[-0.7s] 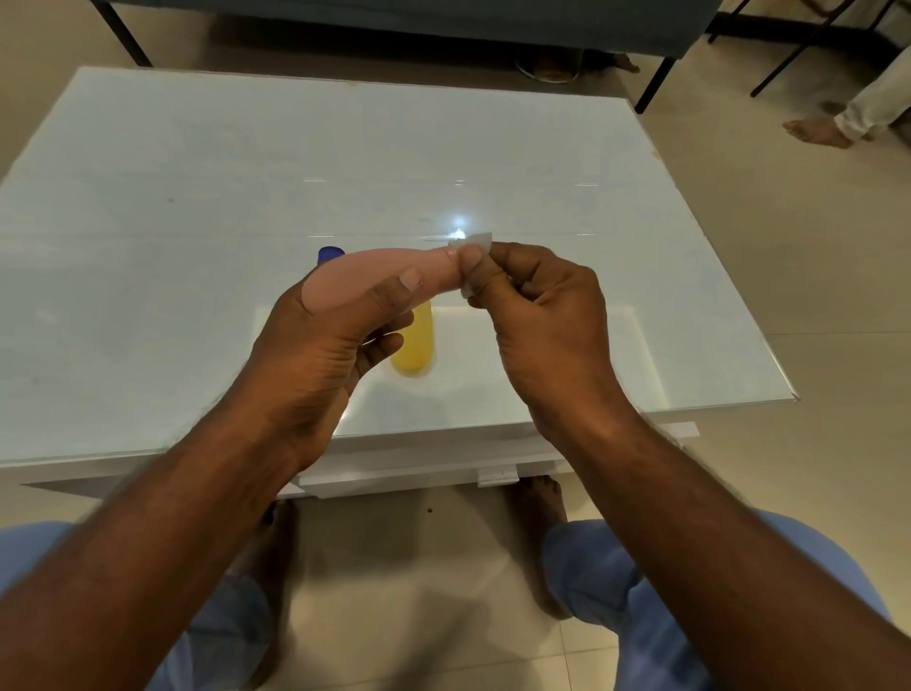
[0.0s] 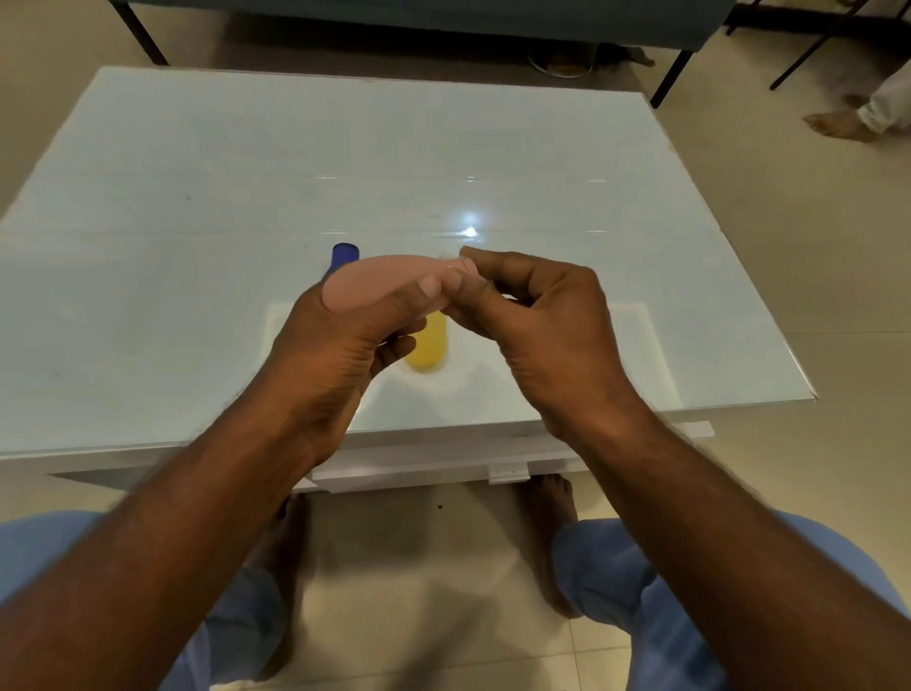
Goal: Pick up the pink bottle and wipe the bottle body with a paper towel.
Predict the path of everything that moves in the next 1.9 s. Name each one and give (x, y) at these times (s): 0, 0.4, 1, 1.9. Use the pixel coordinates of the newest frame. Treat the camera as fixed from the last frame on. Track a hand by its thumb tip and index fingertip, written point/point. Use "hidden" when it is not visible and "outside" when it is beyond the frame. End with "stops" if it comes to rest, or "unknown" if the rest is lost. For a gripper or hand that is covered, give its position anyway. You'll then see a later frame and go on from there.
pink bottle: (396, 281) (397, 281) (508, 288) (465, 321)
small white paper towel: (465, 268) (506, 269) (558, 271) (519, 315)
left hand: (428, 278)/(430, 268) (423, 274)/(415, 270) (429, 297)/(432, 306) (429, 305)/(432, 311)
right hand: (454, 274)/(465, 254) (480, 263)/(476, 256) (526, 284)/(534, 264) (521, 332)/(510, 299)

